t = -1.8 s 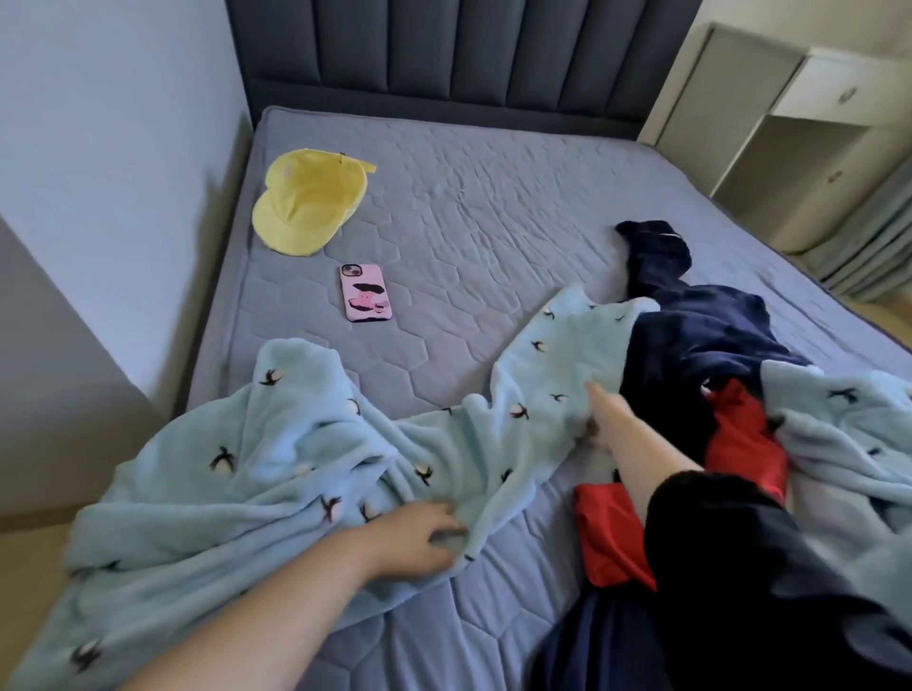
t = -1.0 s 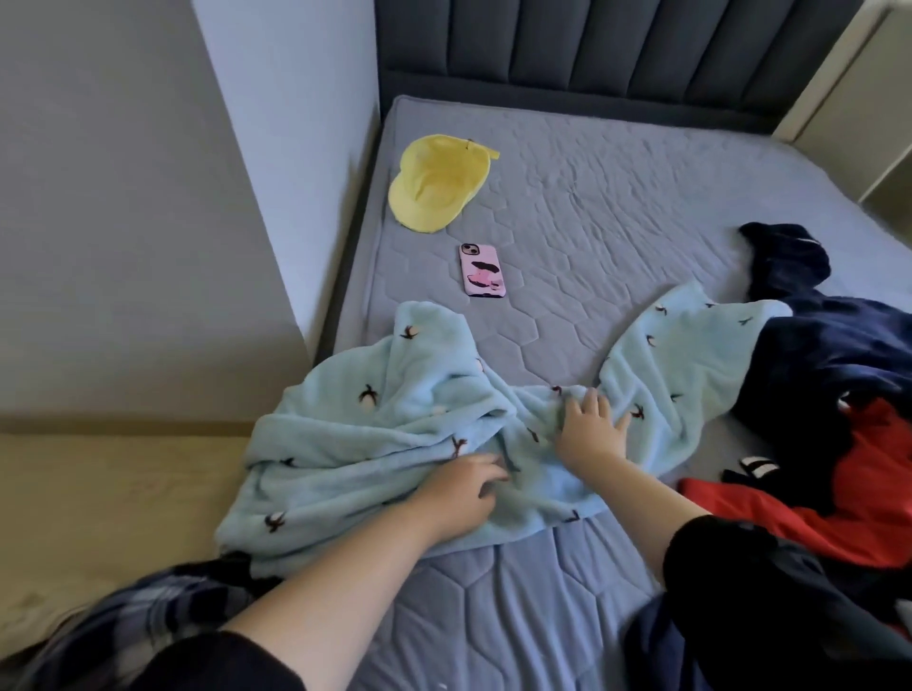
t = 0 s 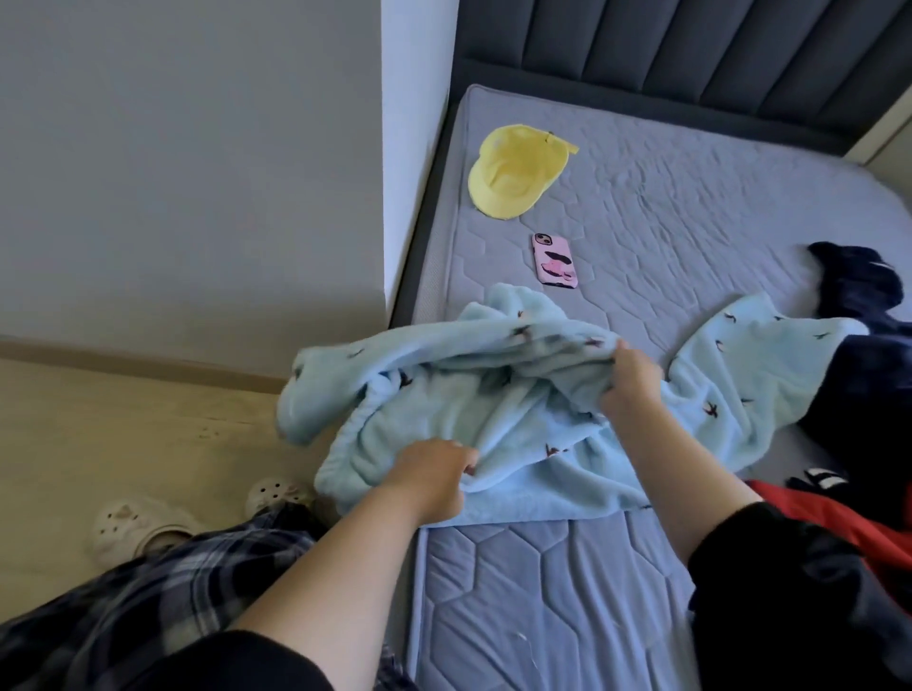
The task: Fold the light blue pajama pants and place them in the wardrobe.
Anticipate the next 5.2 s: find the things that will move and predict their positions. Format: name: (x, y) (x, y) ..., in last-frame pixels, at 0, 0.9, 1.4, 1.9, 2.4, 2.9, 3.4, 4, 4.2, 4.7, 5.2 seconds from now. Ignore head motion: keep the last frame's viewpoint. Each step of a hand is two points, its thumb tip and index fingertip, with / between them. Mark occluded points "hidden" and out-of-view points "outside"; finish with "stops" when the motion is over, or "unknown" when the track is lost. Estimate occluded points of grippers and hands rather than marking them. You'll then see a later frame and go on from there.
light blue pajama pants: (542, 406) (574, 402) (573, 418) (550, 416) (562, 419) (562, 422) (579, 418) (583, 417) (575, 417) (524, 383) (177, 53)
left hand: (451, 476)/(470, 465) (487, 431)/(485, 427) (505, 464)/(488, 482) (525, 469)/(528, 408) (619, 460)/(625, 401) (611, 485)/(611, 421) (604, 460)/(606, 412) (384, 412)/(364, 454) (376, 406)/(385, 445) (404, 272)/(402, 261) outside
right hand: (594, 349)/(586, 351) (698, 347)/(670, 352) (673, 445)/(714, 403) (565, 356)/(567, 346) (807, 329)/(808, 340) (750, 392)/(745, 403) (692, 406)/(705, 361) (453, 424)/(459, 383) (453, 425)/(460, 385) (447, 277)/(420, 237) outside

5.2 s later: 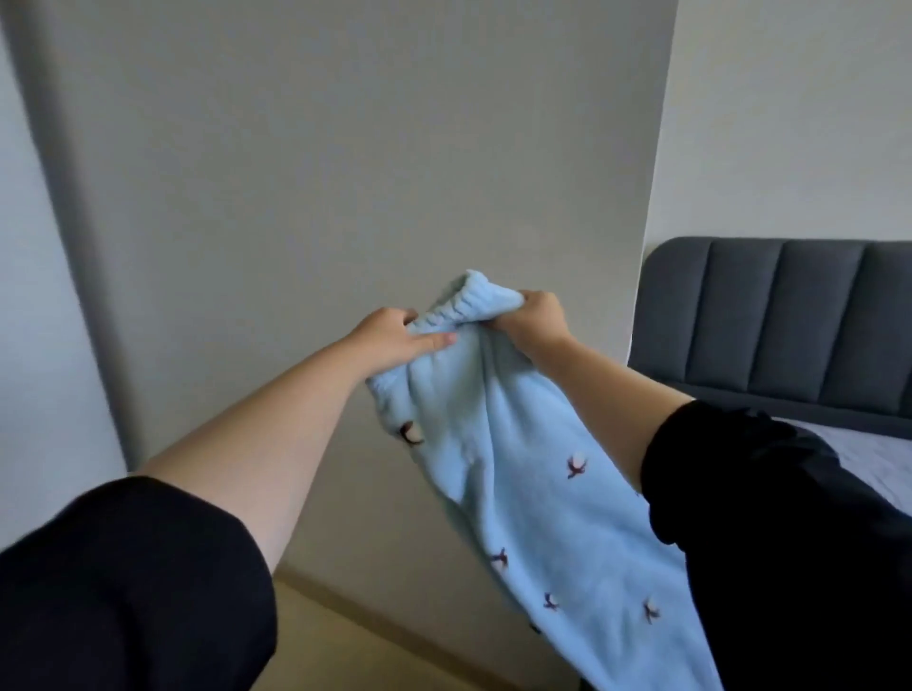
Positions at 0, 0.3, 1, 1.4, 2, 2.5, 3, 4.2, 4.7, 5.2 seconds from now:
light blue pajama pants: (556, 499) (432, 339) (312, 361) (386, 373) (891, 243) outside outside outside outside (775, 684)
left hand: (461, 347)/(434, 351) (325, 196)/(312, 182) (272, 162)/(283, 183) (286, 126)/(286, 160) outside (796, 362)/(806, 365) outside outside outside outside
right hand: (493, 328)/(493, 321) (422, 105)/(438, 111) (374, 161)/(395, 187) (433, 220)/(449, 211) outside outside outside outside outside outside

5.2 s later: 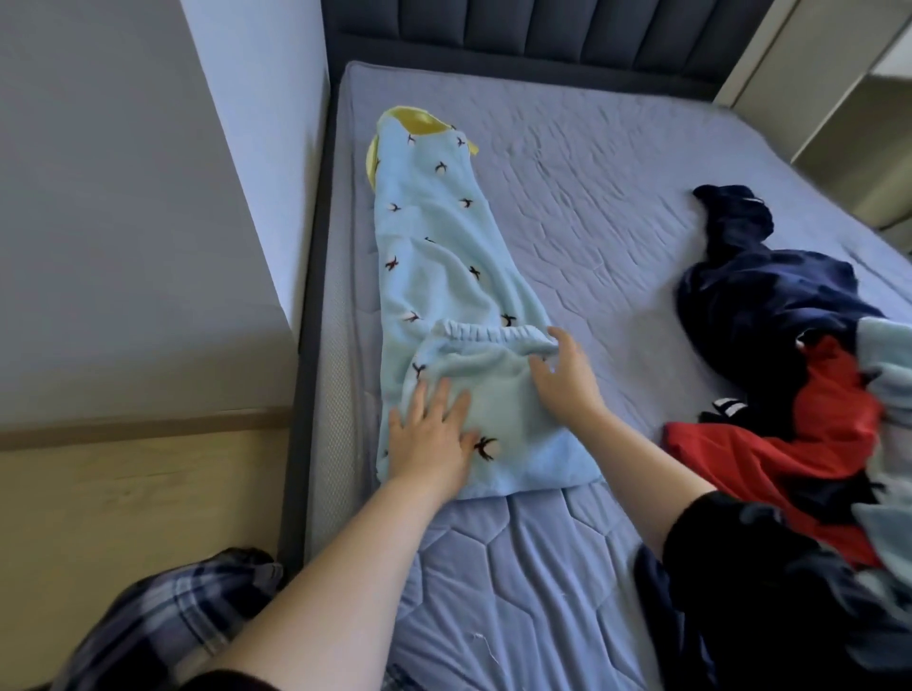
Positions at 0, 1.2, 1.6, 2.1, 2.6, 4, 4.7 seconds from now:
light blue pajama pants: (459, 321) (463, 319) (464, 327) (467, 331) (471, 383) stops
left hand: (473, 424)/(466, 386) (437, 386)/(427, 333) (460, 416)/(450, 371) (445, 476)/(478, 412) (438, 494)/(446, 492) (437, 404)/(435, 371) (440, 478)/(464, 407)
right hand: (529, 357)/(546, 331) (551, 370)/(570, 344) (542, 387)/(558, 351) (533, 489)/(518, 422) (554, 480)/(548, 484) (521, 370)/(527, 348) (510, 491)/(498, 426)

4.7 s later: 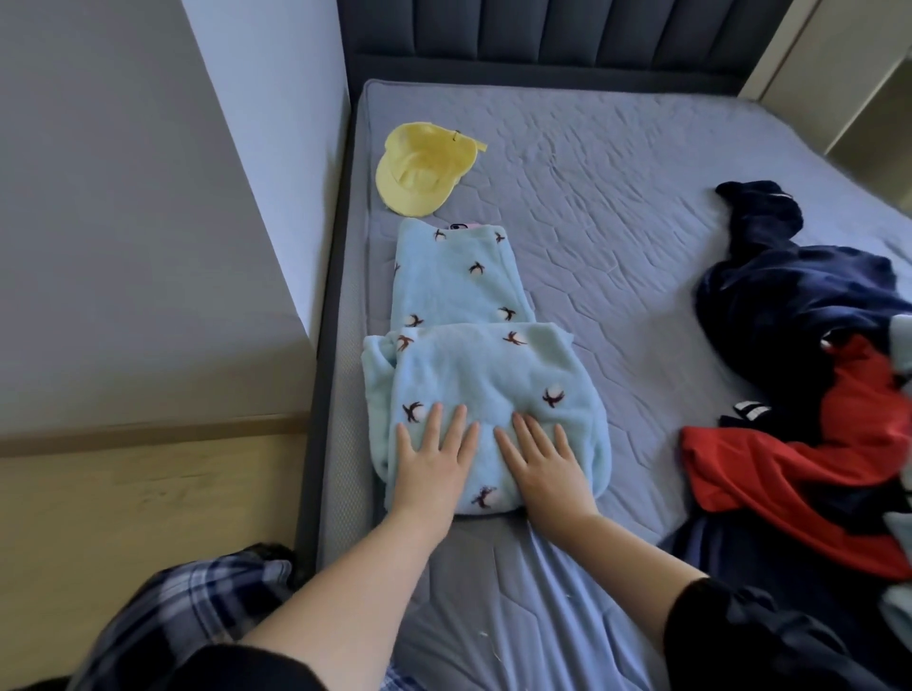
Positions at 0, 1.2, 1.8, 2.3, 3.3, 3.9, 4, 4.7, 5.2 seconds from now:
light blue pajama pants: (477, 382) (487, 447) (488, 436) (487, 437) outside hidden hidden hidden hidden
left hand: (448, 482)/(471, 412) (354, 367)/(344, 335) (440, 421)/(443, 391) (429, 417)/(437, 390) outside unknown
right hand: (518, 495)/(506, 430) (539, 333)/(536, 308) (552, 394)/(565, 422) (546, 438)/(527, 452) outside unknown

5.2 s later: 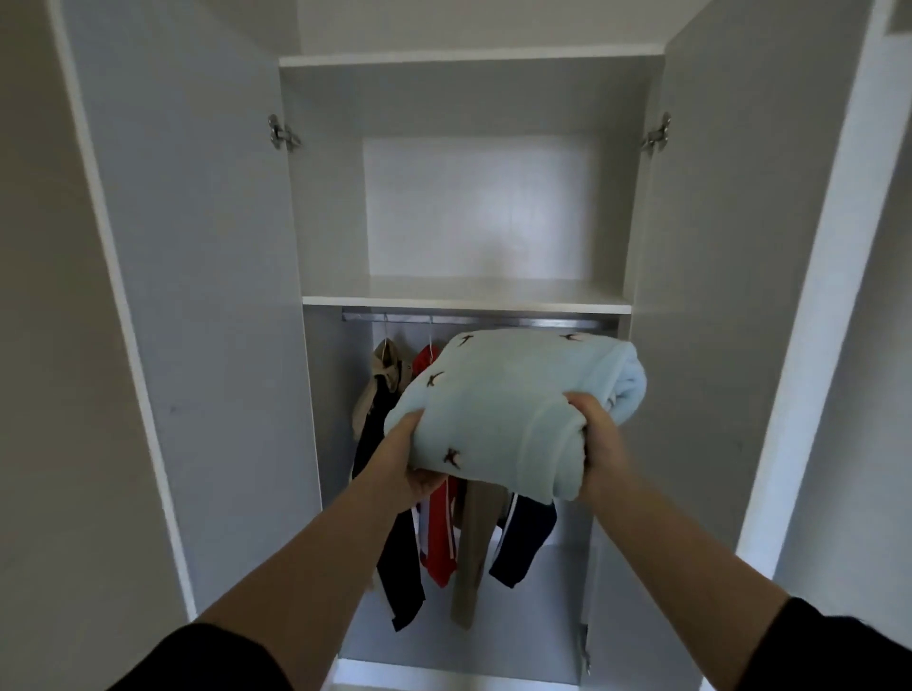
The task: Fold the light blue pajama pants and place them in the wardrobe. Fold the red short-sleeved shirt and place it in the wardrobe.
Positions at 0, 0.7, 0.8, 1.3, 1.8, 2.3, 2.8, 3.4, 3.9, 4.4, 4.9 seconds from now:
light blue pajama pants: (510, 410) (461, 247) (447, 242) (393, 229) (397, 260) (390, 260) (388, 260) (382, 255) (382, 255) hidden hidden
left hand: (425, 415)/(423, 435) (410, 262)/(411, 265) (400, 255)/(402, 258) (361, 225)/(357, 230) (369, 253)/(360, 264) (389, 264)/(386, 245) (387, 269)/(385, 249) (407, 266)/(408, 241) (549, 297)/(564, 262) outside unknown
right hand: (555, 403)/(541, 404) (489, 248)/(482, 247) (475, 241)/(469, 240) (420, 223)/(412, 227) (424, 256)/(421, 266) (423, 247)/(429, 258) (415, 252)/(432, 248) (420, 259)/(428, 244) (571, 286)/(591, 269) outside unknown

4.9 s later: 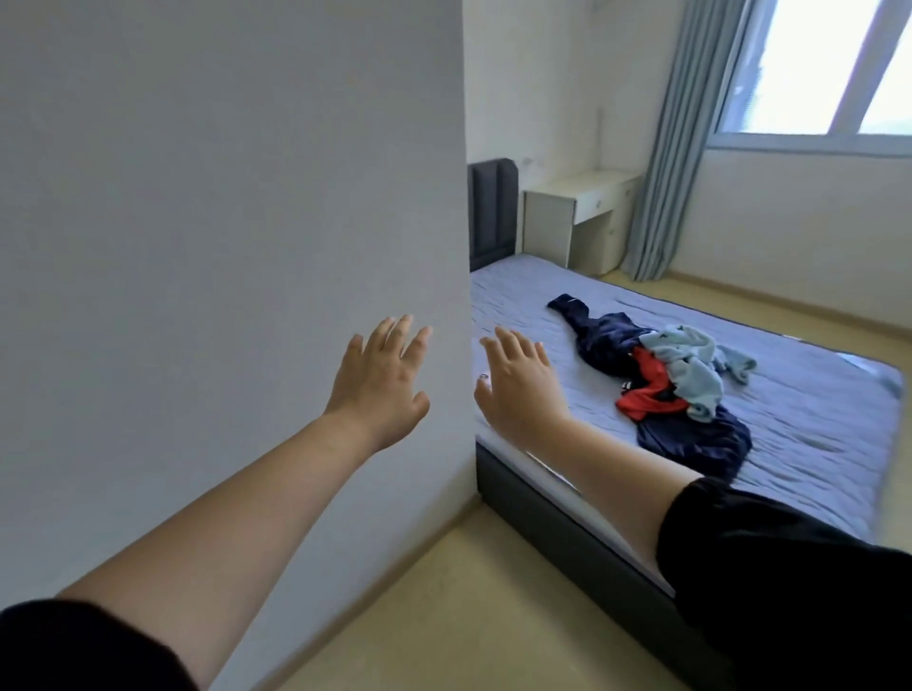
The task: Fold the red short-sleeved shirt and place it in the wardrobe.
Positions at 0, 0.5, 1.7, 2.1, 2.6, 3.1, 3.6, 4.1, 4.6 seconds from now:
red short-sleeved shirt: (651, 389) (651, 389) (651, 389) (653, 387) (634, 397) (607, 429) (599, 433) (584, 437) (592, 446)
left hand: (418, 386)/(418, 320) (580, 351)/(581, 311) (576, 416)/(567, 402) (600, 445)/(588, 432) (579, 452)/(570, 448) (560, 468)/(556, 472) (563, 461)/(566, 457) (558, 469)/(560, 464) (558, 471)/(557, 461)
right hand: (473, 378)/(478, 339) (619, 351)/(625, 329) (608, 414)/(614, 402) (634, 420)/(632, 402) (602, 413)/(597, 415) (602, 462)/(584, 435) (586, 427)/(585, 426) (569, 438)/(564, 418) (598, 440)/(588, 440)

